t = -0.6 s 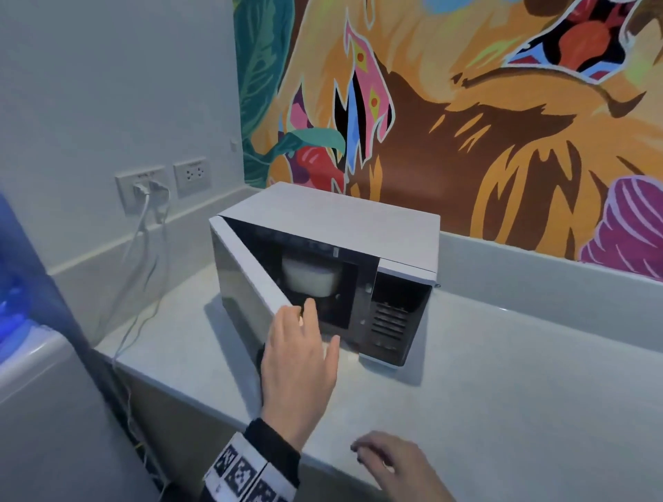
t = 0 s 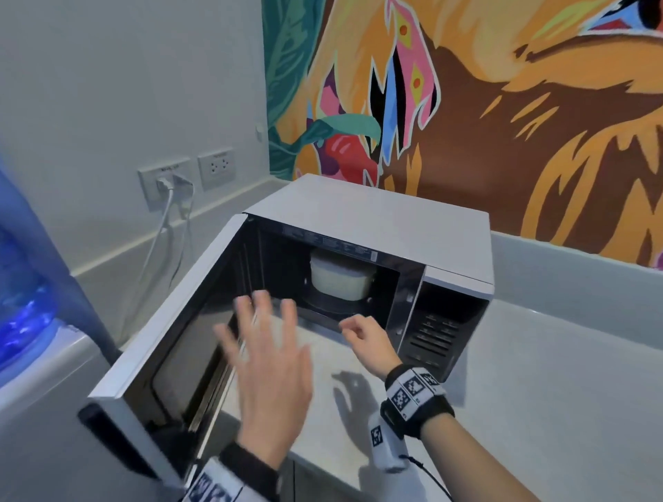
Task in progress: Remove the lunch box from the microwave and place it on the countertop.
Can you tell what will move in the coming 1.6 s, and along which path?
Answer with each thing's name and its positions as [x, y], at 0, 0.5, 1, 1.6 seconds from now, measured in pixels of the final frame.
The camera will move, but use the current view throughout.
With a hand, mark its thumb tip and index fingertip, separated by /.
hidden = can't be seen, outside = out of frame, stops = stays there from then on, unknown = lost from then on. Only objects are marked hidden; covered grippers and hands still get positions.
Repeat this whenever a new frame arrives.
microwave door: [178, 350] [236, 294] stops
translucent plastic lunch box: [341, 275] [341, 279] [337, 280] [424, 412]
right hand: [344, 330]/[339, 328] [366, 292]/[364, 297] [352, 281]/[357, 295] [438, 425]/[454, 420]

